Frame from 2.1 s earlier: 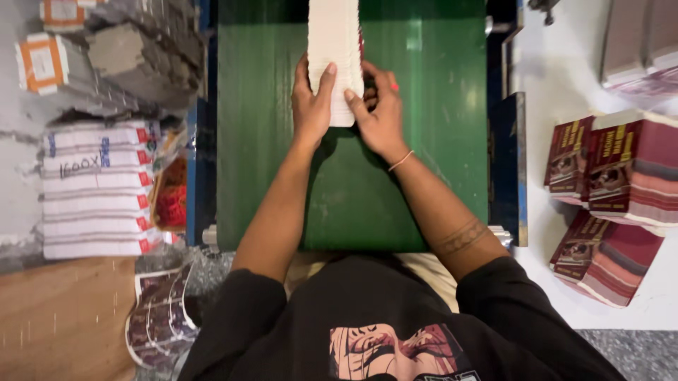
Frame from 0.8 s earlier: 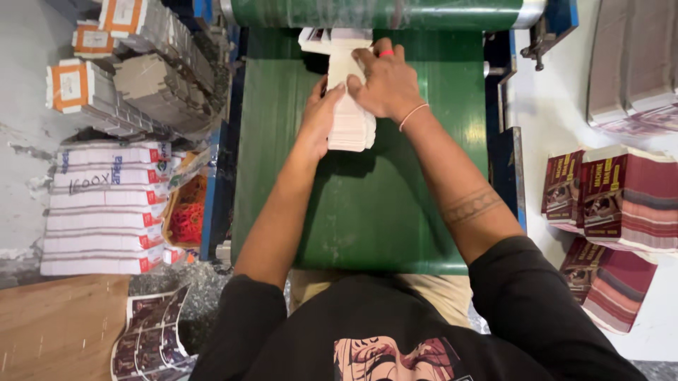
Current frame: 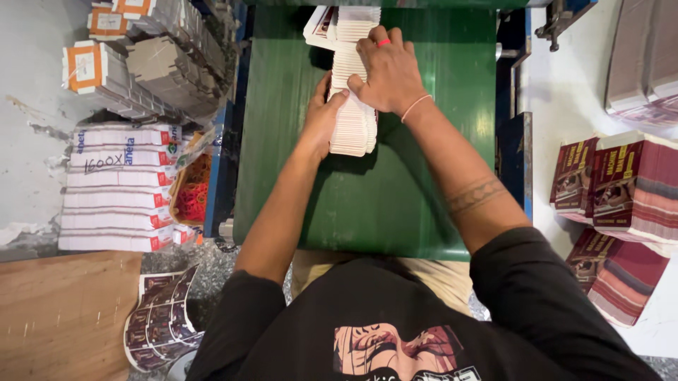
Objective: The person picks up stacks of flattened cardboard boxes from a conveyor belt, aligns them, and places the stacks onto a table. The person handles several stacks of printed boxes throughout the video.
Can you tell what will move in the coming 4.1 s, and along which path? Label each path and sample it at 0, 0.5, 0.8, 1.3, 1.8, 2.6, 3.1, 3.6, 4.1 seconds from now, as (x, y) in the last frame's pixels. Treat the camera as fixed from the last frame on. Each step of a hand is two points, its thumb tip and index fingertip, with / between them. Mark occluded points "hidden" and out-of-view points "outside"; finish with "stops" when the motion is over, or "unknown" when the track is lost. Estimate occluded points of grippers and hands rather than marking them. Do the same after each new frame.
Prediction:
stack of flattened maroon printed boxes: (353, 101) (410, 137) (428, 62) (429, 55) (429, 60) (419, 80) (420, 91) (434, 75) (441, 54)
left hand: (344, 93)/(336, 70) (383, 199)/(389, 146) (399, 104)/(429, 49) (451, 66)/(418, 43) (445, 59)/(423, 44) (439, 72)/(411, 68) (446, 78)/(415, 71) (447, 93)/(430, 66) (466, 61)/(426, 37)
right hand: (355, 81)/(363, 50) (424, 175)/(437, 127) (448, 67)/(456, 53) (453, 85)/(462, 70) (437, 96)/(450, 69) (425, 121)/(436, 95) (435, 116)/(438, 107) (445, 117)/(468, 90) (414, 114)/(464, 63)

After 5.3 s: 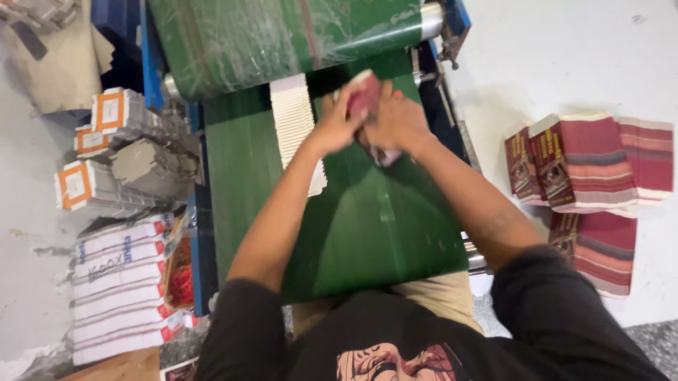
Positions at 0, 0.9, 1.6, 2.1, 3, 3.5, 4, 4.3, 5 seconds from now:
stack of flattened maroon printed boxes: (369, 114) (381, 262) (397, 255) (374, 220) (409, 185) (495, 205) (585, 227) (642, 240) (642, 240)
stack of flattened maroon printed boxes: (296, 129) (296, 129) (296, 129) (296, 129) (296, 129) (296, 129) (296, 129) (296, 129) (285, 154)
left hand: (365, 113)/(360, 86) (375, 233)/(388, 228) (367, 232)/(375, 228) (348, 229)/(369, 197) (348, 230)/(346, 219) (319, 210)/(318, 205) (261, 219)/(257, 207) (279, 232)/(261, 216) (285, 153)/(274, 153)
right hand: (362, 130)/(388, 91) (417, 280)/(372, 245) (438, 269)/(386, 224) (382, 257)/(376, 196) (427, 187)/(415, 181) unknown

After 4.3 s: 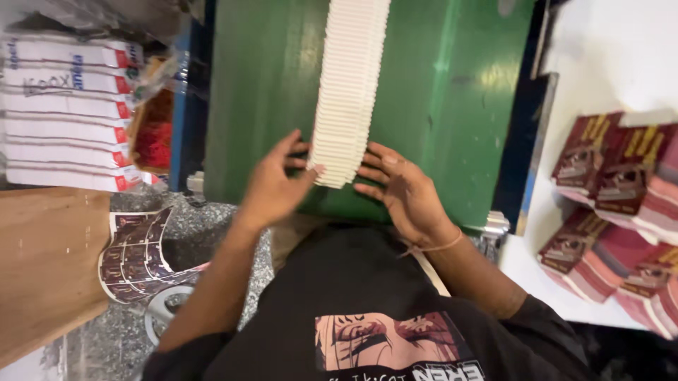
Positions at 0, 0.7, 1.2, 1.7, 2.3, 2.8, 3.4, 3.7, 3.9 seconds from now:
stack of flattened maroon printed boxes: (350, 93) (362, 66) (360, 109) (473, 2) outside outside (505, 10) (457, 177) (455, 176)
left hand: (313, 163)/(292, 131) (349, 54)/(326, 41) (349, 124)/(335, 78) (427, 52)/outside (485, 13)/outside outside (508, 24)/outside (434, 187)/(476, 113) (434, 195)/(468, 127)
right hand: (392, 161)/(371, 144) (368, 46)/outside (363, 110)/(382, 58) (494, 37)/outside (501, 26)/outside (457, 66)/outside (481, 22)/outside (462, 203)/(480, 139) (453, 214)/(476, 141)

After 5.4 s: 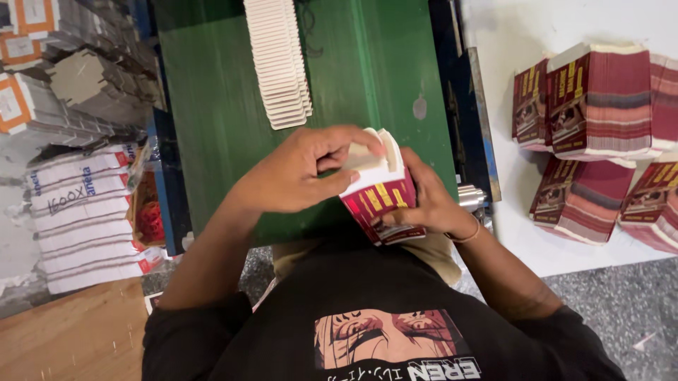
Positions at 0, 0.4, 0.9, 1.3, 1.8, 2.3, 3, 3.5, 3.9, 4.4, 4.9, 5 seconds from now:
stack of flattened maroon printed boxes: (381, 190) (405, 136) (384, 117) (384, 155) (638, 206) (580, 186) stops
red rubber bands: hidden hidden hidden hidden hidden hidden hidden hidden hidden (157, 216) (141, 202) (142, 199)
left hand: (363, 187)/(386, 144) (381, 221)/(376, 199) (316, 187)/(320, 181) (333, 173)/(335, 169) (362, 175)/(363, 168) (254, 146)/(251, 138) (267, 171)/(256, 155) (175, 210)/(177, 210) (164, 214)/(160, 207) (163, 219)/(142, 206) (151, 205)/(130, 188) (148, 206)/(125, 188)
right hand: (383, 220)/(378, 153) (422, 141)/(405, 136) (389, 156)/(411, 106) (406, 190)/(426, 138) (604, 210)/outside (487, 159)/(507, 130) (340, 167)/(339, 142) (352, 158)/(344, 142) (358, 161)/(352, 149) (263, 198)/(257, 190) (145, 208)/(120, 195) (145, 201)/(127, 188)

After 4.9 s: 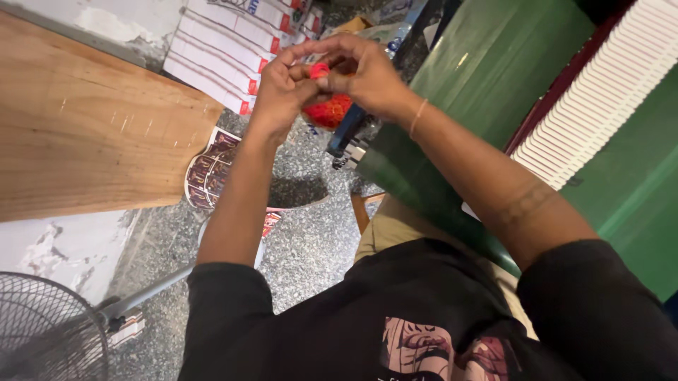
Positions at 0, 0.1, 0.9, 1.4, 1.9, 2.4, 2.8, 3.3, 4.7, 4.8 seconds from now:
stack of flattened maroon printed boxes: (588, 106) (588, 106) (588, 106) (588, 106) (588, 106) (567, 137) (577, 119) (575, 225) outside outside
red rubber bands: (319, 71) (316, 65) (319, 84) (366, 105) outside outside outside (622, 272) hidden hidden
left hand: (322, 80)/(317, 46) (317, 77)/(310, 39) (315, 91)/(311, 48) (362, 88)/(363, 56) (410, 217)/(412, 187) (512, 173)/(492, 134) (568, 115)/(566, 92) (479, 264)/(521, 201) outside outside
right hand: (320, 81)/(311, 49) (319, 70)/(314, 43) (326, 85)/(309, 59) (375, 106)/(334, 112) outside/(665, 96) (593, 103)/(646, 56) (605, 111)/(624, 81) (531, 257)/(603, 234) outside outside

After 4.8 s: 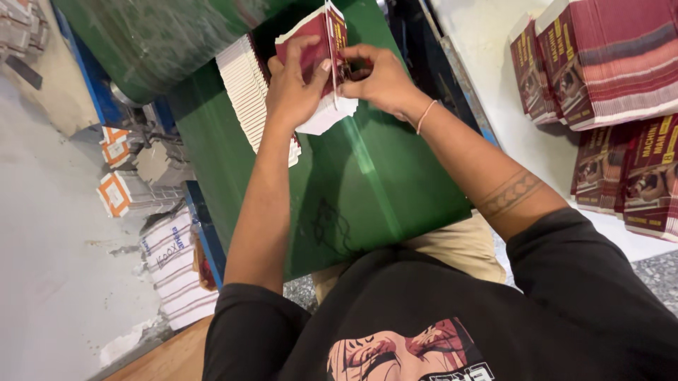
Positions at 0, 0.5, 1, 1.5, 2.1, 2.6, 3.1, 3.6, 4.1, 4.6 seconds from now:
stack of flattened maroon printed boxes: (318, 68) (319, 78) (326, 84) (324, 93) (336, 106) (344, 110) (343, 116) (334, 112) (334, 97) (320, 36)
red rubber bands: hidden hidden hidden (365, 92) hidden hidden hidden (383, 100) (384, 98) (365, 18)
left hand: (329, 64)/(309, 36) (332, 73)/(313, 41) (338, 93)/(314, 51) (336, 103)/(316, 60) (349, 115)/(331, 74) (354, 122)/(333, 77) (355, 115)/(334, 85) (355, 116)/(323, 78) (355, 83)/(326, 60) (338, 1)/outside
right hand: (338, 92)/(335, 54) (348, 108)/(333, 71) (348, 107)/(339, 77) (352, 115)/(339, 87) (344, 65)/(346, 81) (365, 67)/(358, 76) (354, 111)/(356, 93) (360, 110)/(355, 102) (342, 165)/(359, 76) (327, 99)/outside

